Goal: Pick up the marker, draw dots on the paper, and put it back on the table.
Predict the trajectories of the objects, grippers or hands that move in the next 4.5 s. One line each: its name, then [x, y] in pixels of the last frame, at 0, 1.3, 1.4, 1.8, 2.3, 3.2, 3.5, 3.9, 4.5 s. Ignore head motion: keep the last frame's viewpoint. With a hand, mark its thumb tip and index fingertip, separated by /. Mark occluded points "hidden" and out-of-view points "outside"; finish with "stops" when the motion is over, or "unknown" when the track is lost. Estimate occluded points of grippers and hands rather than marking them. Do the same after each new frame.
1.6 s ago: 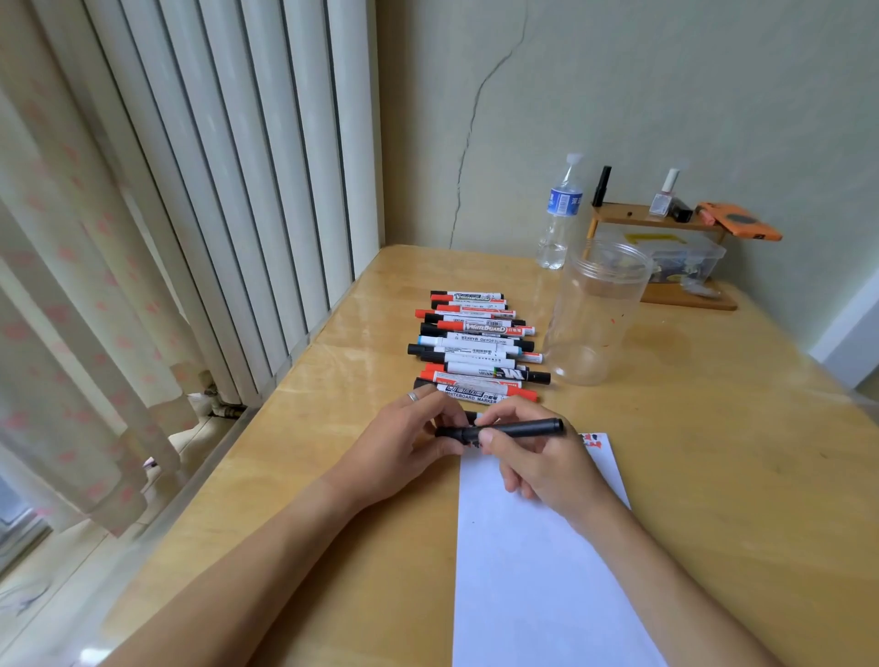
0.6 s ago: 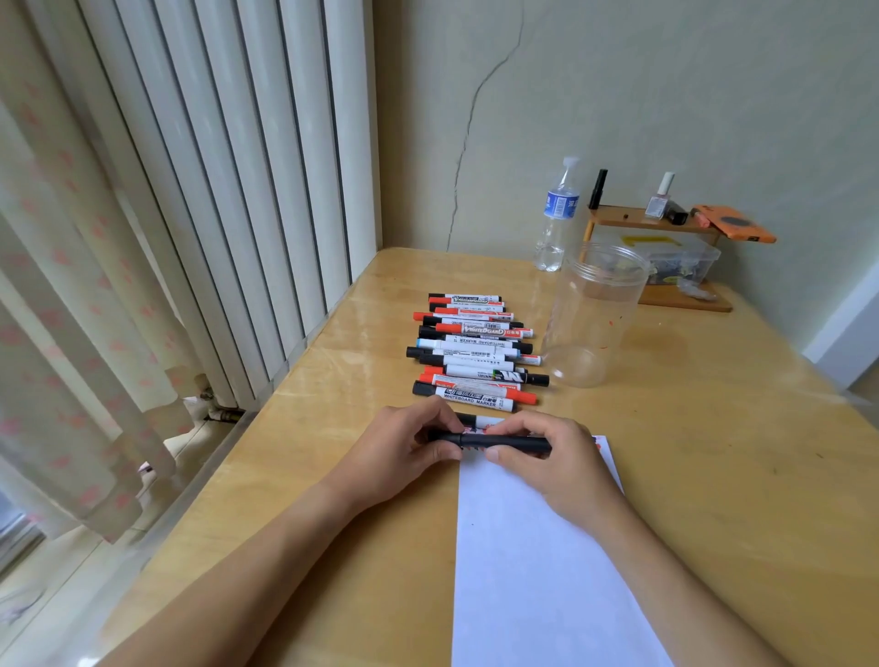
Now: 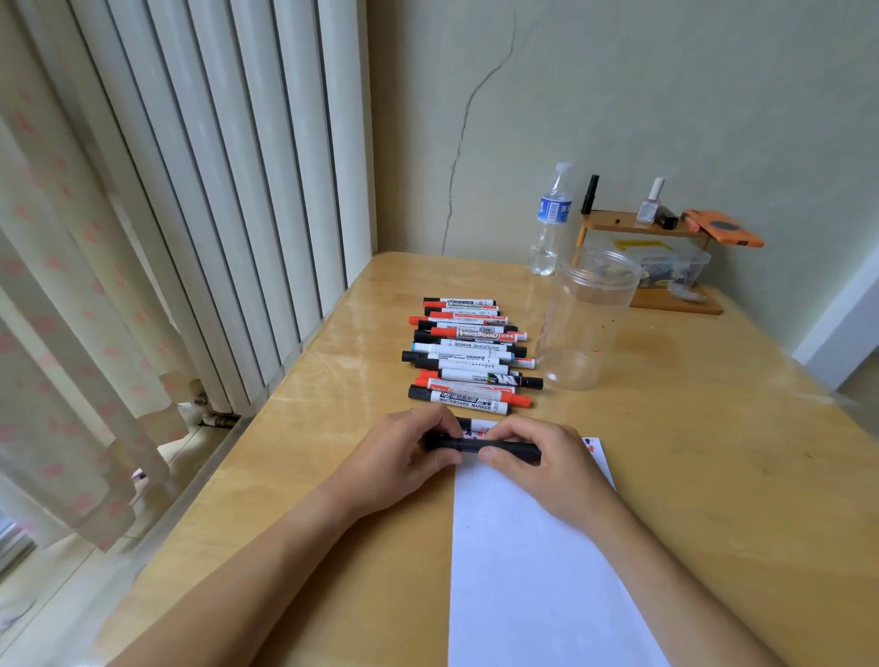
all-black marker: [483, 447] outside outside hidden hidden hidden hidden hidden hidden
white whiteboard marker with black cap: [479, 425] [479, 425] [479, 425] [479, 425] [479, 425] [496, 431] [495, 421] [512, 414] [541, 403]
left hand: [460, 452]/[456, 438] outside outside outside outside [484, 431]/[482, 422] [476, 411]/[480, 408] [495, 411]/[476, 435] [479, 428]/[477, 417]
right hand: [486, 453]/[488, 450] outside outside outside outside [513, 435]/[512, 430] [518, 422]/[519, 420] [495, 431]/[508, 437] [542, 399]/[530, 381]

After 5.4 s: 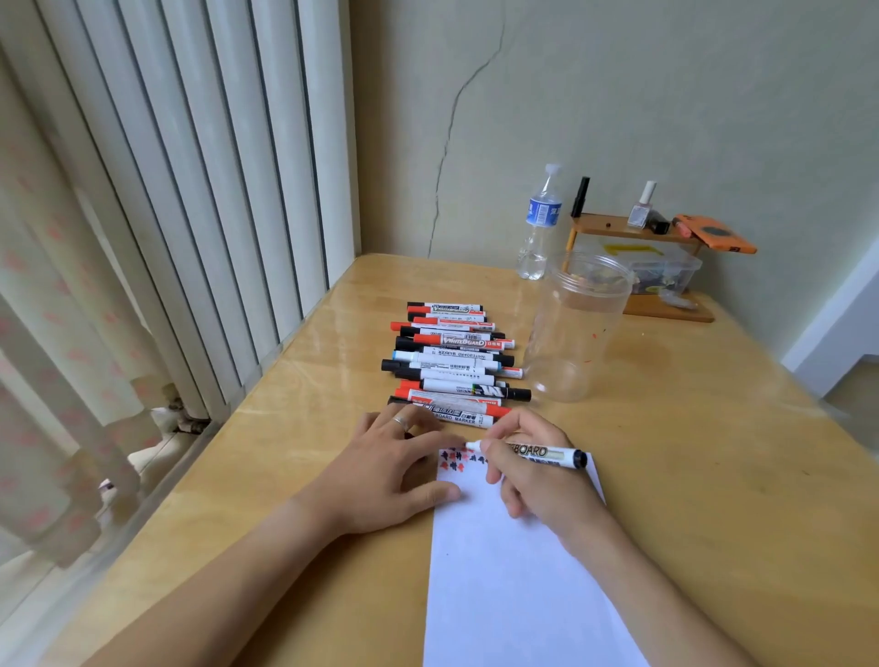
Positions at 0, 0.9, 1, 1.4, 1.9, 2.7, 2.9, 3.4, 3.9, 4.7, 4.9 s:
white whiteboard marker with black cap: [533, 452] [533, 452] [532, 452] [532, 451] [539, 450] [506, 455] [498, 443] [486, 462] [486, 464] [570, 424] [572, 424]
left hand: [460, 481]/[466, 439] [458, 493]/[469, 439] [458, 492]/[469, 439] [457, 493]/[467, 440] [408, 474]/[427, 451] [449, 460]/[450, 451] [444, 453]/[451, 447] [445, 456]/[454, 454] [447, 456]/[453, 452] [437, 488]/[453, 453] [431, 452]/[446, 428]
right hand: [487, 441]/[493, 445] [493, 454]/[501, 463] [492, 455]/[500, 463] [495, 453]/[500, 462] [500, 457]/[507, 466] [474, 448]/[459, 451] [515, 413]/[484, 425] [477, 475]/[482, 460] [473, 465]/[475, 460] [583, 430]/[568, 413] [585, 432]/[574, 421]

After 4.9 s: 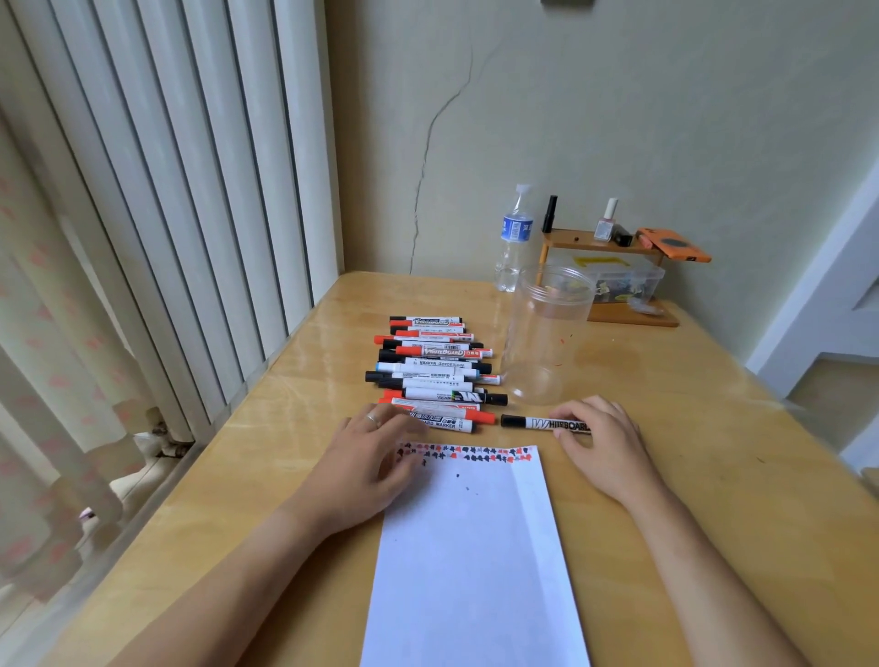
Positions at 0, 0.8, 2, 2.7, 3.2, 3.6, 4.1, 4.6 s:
white marker with black cap: [437, 422] [428, 424] [463, 445] [509, 406] [493, 435] [486, 441] stops
left hand: [413, 455]/[427, 432] [380, 426]/[379, 410] [424, 433]/[417, 449] [438, 479]/[430, 442] stops
right hand: [559, 431]/[549, 421] [557, 418]/[546, 405] [457, 447]/[475, 447] [482, 425]/[469, 408] [448, 437]/[461, 444] [448, 445]/[460, 452] stops

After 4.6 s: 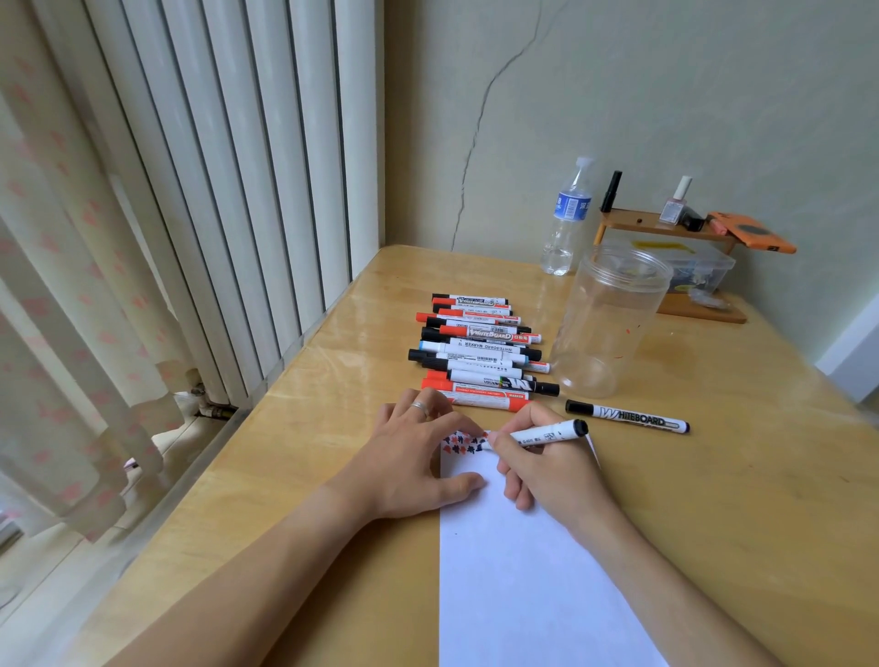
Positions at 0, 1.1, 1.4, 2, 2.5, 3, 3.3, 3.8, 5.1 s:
white marker with black cap: [536, 436] [572, 456] [584, 468] [569, 444] [545, 449] [550, 477] [551, 454] [657, 448] [697, 450]
left hand: [482, 476]/[480, 431] [417, 460]/[442, 426] [425, 435]/[436, 423] [461, 440]/[470, 433] [469, 434]/[470, 432] [472, 444]/[461, 447] [465, 438]/[462, 422] [448, 441]/[456, 426] [437, 406]/[443, 400]
right hand: [495, 433]/[509, 444] [508, 428]/[525, 441] [494, 439]/[504, 437] [515, 424]/[489, 427] [518, 443]/[520, 436] [500, 454]/[502, 445] [531, 440]/[517, 437] [631, 443]/[619, 429] [540, 418]/[534, 418]

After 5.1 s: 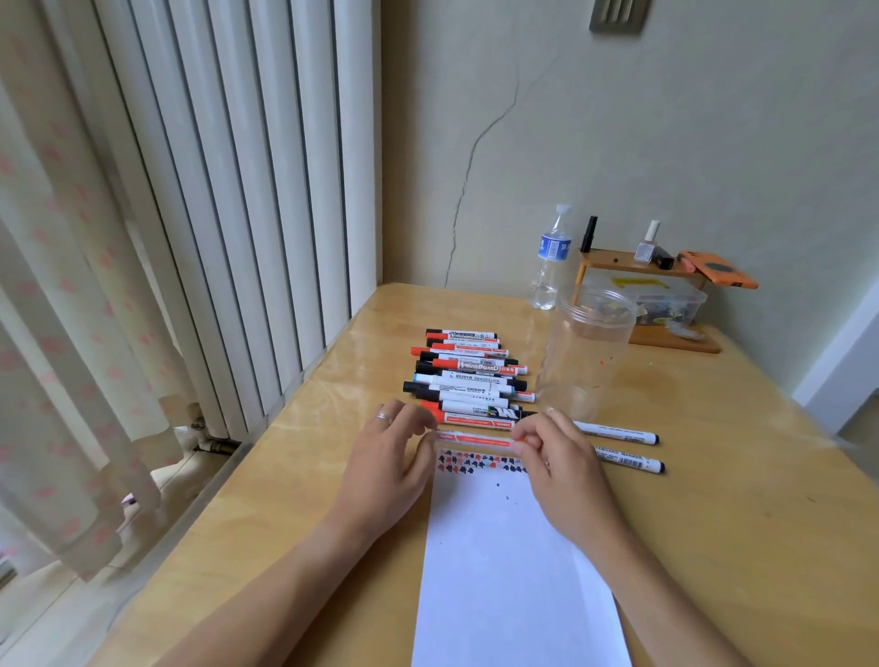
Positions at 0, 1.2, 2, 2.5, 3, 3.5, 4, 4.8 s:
white marker with red cap: [474, 441] [504, 438] [464, 466] [498, 447] [502, 470] [532, 469] [540, 458] [533, 469]
white sheet of paper: [508, 568] [508, 568] [508, 568] [508, 568] [504, 581] [521, 593] stops
left hand: [428, 434]/[434, 428] [455, 450]/[459, 449] [466, 454]/[460, 469] [424, 439]/[426, 429] [450, 462]/[459, 436] [458, 499]/[469, 447] [462, 511]/[468, 443] [461, 509]/[468, 444]
right hand: [524, 444]/[518, 444] [533, 435]/[530, 431] [464, 479]/[481, 475] [506, 462]/[502, 446] [491, 491]/[511, 480] [521, 448]/[514, 401] [497, 453]/[497, 460] [493, 478]/[506, 484]

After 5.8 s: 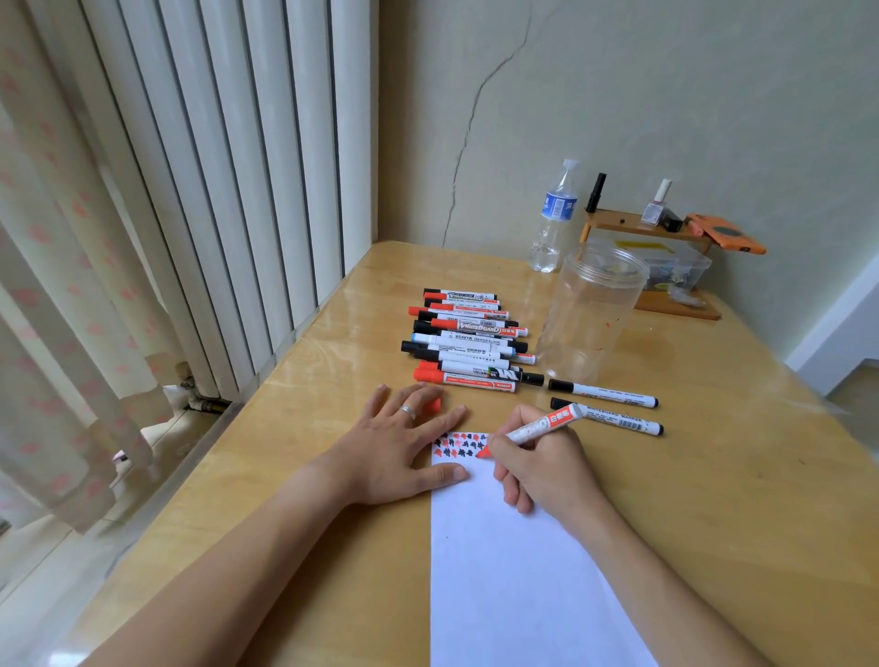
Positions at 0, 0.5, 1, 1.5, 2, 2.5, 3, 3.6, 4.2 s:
white marker with red cap: [533, 429] [539, 425] [537, 425] [506, 420] [493, 423] [495, 431] [510, 452] [865, 537] outside
left hand: [462, 466]/[467, 402] [436, 416]/[449, 397] [449, 421]/[466, 348] [452, 417]/[472, 363] [452, 413]/[457, 407] [446, 419]/[452, 420] [477, 454]/[476, 443] [833, 571]/[803, 495] outside
right hand: [493, 438]/[506, 445] [499, 431]/[510, 441] [491, 424]/[497, 414] [521, 420]/[504, 413] [498, 441]/[499, 418] [490, 435]/[496, 438] [512, 457]/[508, 451] [866, 562]/outside outside

